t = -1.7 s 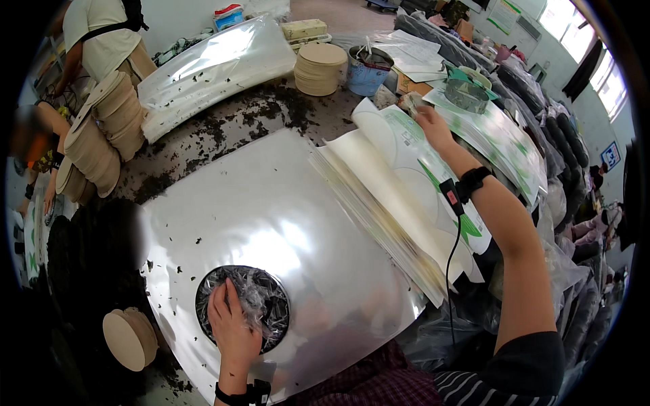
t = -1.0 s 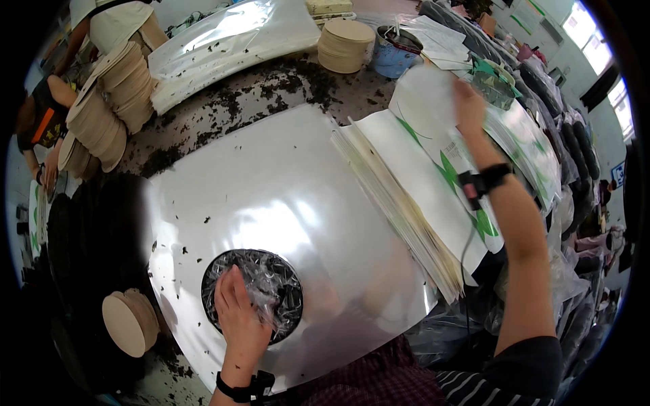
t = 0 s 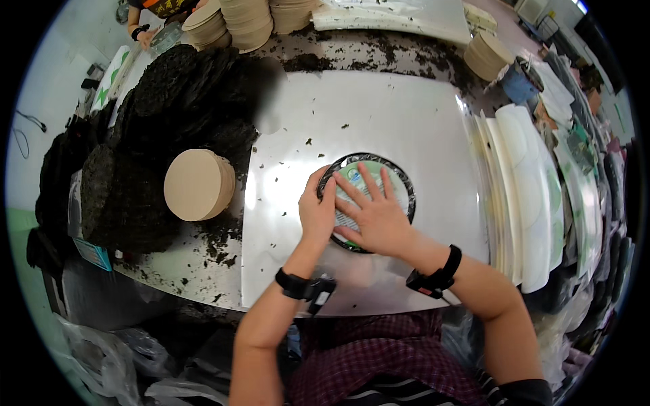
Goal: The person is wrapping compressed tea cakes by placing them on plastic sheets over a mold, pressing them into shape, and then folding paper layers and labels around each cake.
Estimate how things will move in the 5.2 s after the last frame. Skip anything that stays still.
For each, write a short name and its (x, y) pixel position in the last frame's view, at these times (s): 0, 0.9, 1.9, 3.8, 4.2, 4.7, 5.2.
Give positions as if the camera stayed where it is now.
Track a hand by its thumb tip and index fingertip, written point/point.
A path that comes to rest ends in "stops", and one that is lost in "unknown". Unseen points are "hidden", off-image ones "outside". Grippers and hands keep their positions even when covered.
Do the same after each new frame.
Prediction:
metal ring mold: (367, 203) (362, 273) (363, 185) stops
clear plastic sheet: (361, 183) (366, 184) (358, 202) (378, 176) stops
tan cardboard disc: (192, 185) (192, 185) (192, 185) (311, 144) (367, 173) hidden hidden
dark round tea cake: hidden hidden hidden outside (427, 46) (389, 175) (384, 173)
left hand: (329, 181)/(330, 170) (292, 292)/(291, 283) (285, 306)/(284, 303) (301, 187)/(303, 151) (395, 195)/(393, 153) (361, 155)/(343, 120) (396, 207)/(390, 158)
right hand: (337, 230)/(327, 194) (408, 294)/(388, 275) (381, 353)/(367, 344) outside (481, 51)/(468, 42) (413, 163)/(434, 149) (380, 191)/(367, 147)

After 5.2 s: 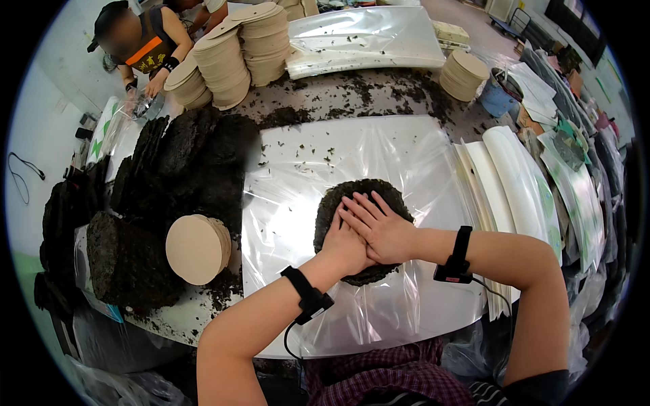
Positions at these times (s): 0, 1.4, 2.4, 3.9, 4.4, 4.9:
metal ring mold: (349, 236) (349, 236) (349, 236) (349, 236) (349, 236) (376, 261)
clear plastic sheet: (361, 231) (362, 239) (370, 244) (377, 237) (363, 249) (360, 245)
dark round tea cake: (363, 230) (361, 240) (375, 245) (374, 241) (364, 250) (363, 251)
round green and white label: hidden hidden hidden (571, 171) (374, 251) (368, 254)
left hand: (378, 258)/(369, 212) (347, 298)/(318, 264) (374, 247)/(370, 222) (389, 255)/(376, 210) (384, 268)/(378, 229) (325, 251)/(330, 232)
right hand: (361, 248)/(343, 210) (352, 271)/(368, 263) (374, 239)/(367, 228) (572, 197)/(565, 188) (378, 265)/(376, 222) (347, 286)/(337, 262)

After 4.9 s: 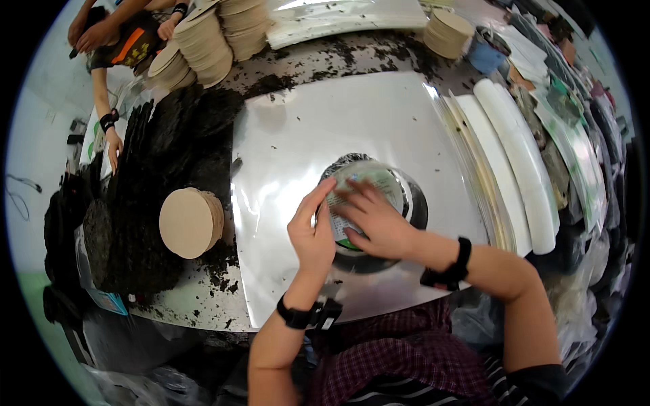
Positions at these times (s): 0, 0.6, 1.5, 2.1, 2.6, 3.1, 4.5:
metal ring mold: (376, 219) (356, 190) stops
clear plastic sheet: (345, 193) (352, 197) (356, 197) (358, 188) stops
tan cardboard disc: (187, 223) (187, 223) (187, 223) (168, 211) (345, 177) hidden hidden
dark round tea cake: hidden hidden hidden (211, 95) (373, 45) (344, 163) (373, 176)
left hand: (320, 203)/(324, 181) (282, 298)/(283, 287) (289, 308)/(288, 302) (171, 230)/(167, 206) (376, 191)/(366, 150) (305, 152)/(290, 140) (374, 228)/(376, 184)
right hand: (345, 243)/(333, 215) (387, 119)/(380, 82) (385, 348)/(366, 326) (219, 107)/(207, 97) (424, 43)/(426, 22) (384, 150)/(395, 140) (416, 322)/(403, 303)

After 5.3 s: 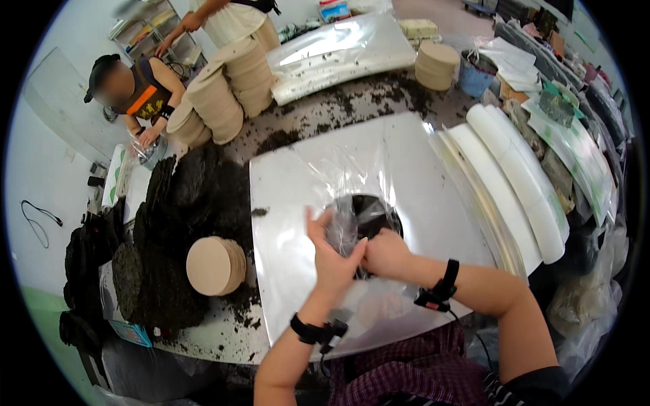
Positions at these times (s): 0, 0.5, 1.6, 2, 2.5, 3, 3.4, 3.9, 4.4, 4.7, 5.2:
metal ring mold: (364, 235) (364, 235) (364, 235) (364, 235) (364, 235) (364, 235) (364, 235) (346, 291) (331, 304) (352, 317) (347, 222)
clear plastic sheet: (355, 218) (351, 235) (345, 240) (335, 231) (331, 229) (357, 241) (375, 242) (377, 255) hidden hidden hidden
dark round tea cake: (364, 228) (361, 233) (367, 232) (375, 231) (377, 234) (367, 247) (357, 248) (338, 266) hidden hidden hidden
round green and white label: hidden hidden hidden (552, 209) (558, 218) (413, 211) (358, 246) (337, 268) hidden hidden hidden
clear plastic sheet: hidden (364, 222) (364, 222) (364, 222) (364, 222) (364, 222) (364, 222) (364, 222) (365, 231) (362, 232) (368, 236)
left hand: (355, 242)/(311, 210) (359, 232)/(337, 205) (367, 242)/(357, 207) (369, 240)/(367, 207) (369, 238)/(368, 206) (376, 246)/(370, 232) (337, 239)/(335, 225) (312, 268)/(320, 256) (303, 341)/(302, 334) (298, 317)/(297, 315) (304, 347)/(302, 344)
right hand: (357, 262)/(372, 262) (359, 209)/(355, 192) (508, 196)/(509, 185) (503, 214)/(503, 199) (569, 213)/(569, 212) (419, 251)/(420, 214) (347, 263)/(339, 226) (355, 267)/(357, 230) (383, 273)/(362, 244) (397, 353)/(387, 342) (380, 363)/(360, 350)

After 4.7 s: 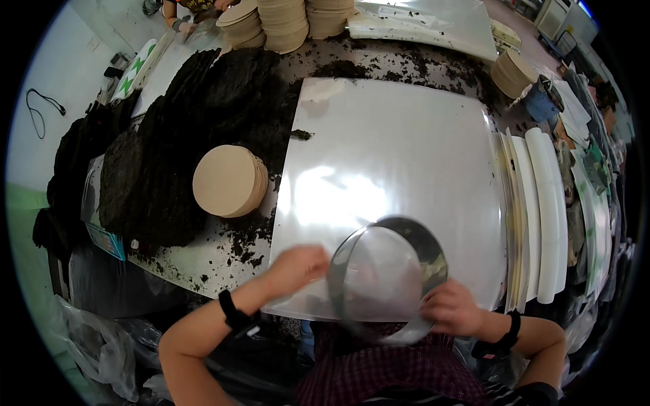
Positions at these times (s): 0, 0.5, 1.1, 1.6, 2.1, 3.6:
metal ring mold: (387, 280) (401, 181) stops
tan cardboard disc: (224, 181) (224, 181) (219, 172) (392, 171) hidden hidden
dark round tea cake: hidden hidden (237, 62) (359, 11) (423, 157) (432, 173)
left hand: (327, 266)/(325, 263) (320, 304)/(319, 299) (227, 202)/(215, 174) (390, 204)/(395, 180) (409, 136)/(402, 118) (423, 250)/(428, 217)
right hand: (423, 332)/(419, 318) (402, 340)/(386, 321) (233, 90)/(223, 78) outside (458, 131)/(455, 119) (438, 321)/(433, 296)

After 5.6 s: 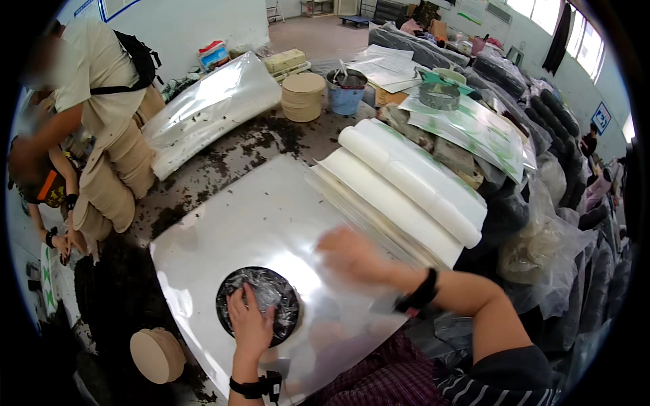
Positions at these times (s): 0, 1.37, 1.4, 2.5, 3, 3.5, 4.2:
metal ring mold: (259, 308) (259, 308) (259, 308) (259, 308) (268, 349) (300, 368) (309, 387)
clear plastic sheet: (262, 299) (264, 300) (264, 300) (252, 330) (214, 358) (164, 65) hidden
dark round tea cake: (258, 307) (256, 302) (255, 304) (239, 340) (201, 367) (164, 65) hidden
round green and white label: hidden (378, 141) (380, 139) (231, 329) (212, 360) (163, 65) hidden
clear plastic sheet: (274, 264) (274, 264) (274, 264) (274, 264) (274, 264) (285, 284) (286, 287)
white label backing sheet: (416, 178) (416, 178) (416, 175) (380, 253) stops
left hand: (272, 310)/(246, 288) (277, 308)/(249, 286) (278, 308)/(249, 286) (261, 320)/(227, 296) (222, 347)/(221, 334) (262, 402)/(258, 394) (239, 376)/(240, 373)
right hand: (337, 257)/(335, 243) (395, 102)/(396, 98) (394, 114)/(395, 109) (258, 333)/(239, 298) (262, 358)/(243, 335) (253, 252)/(247, 216) (358, 395)/(343, 395)

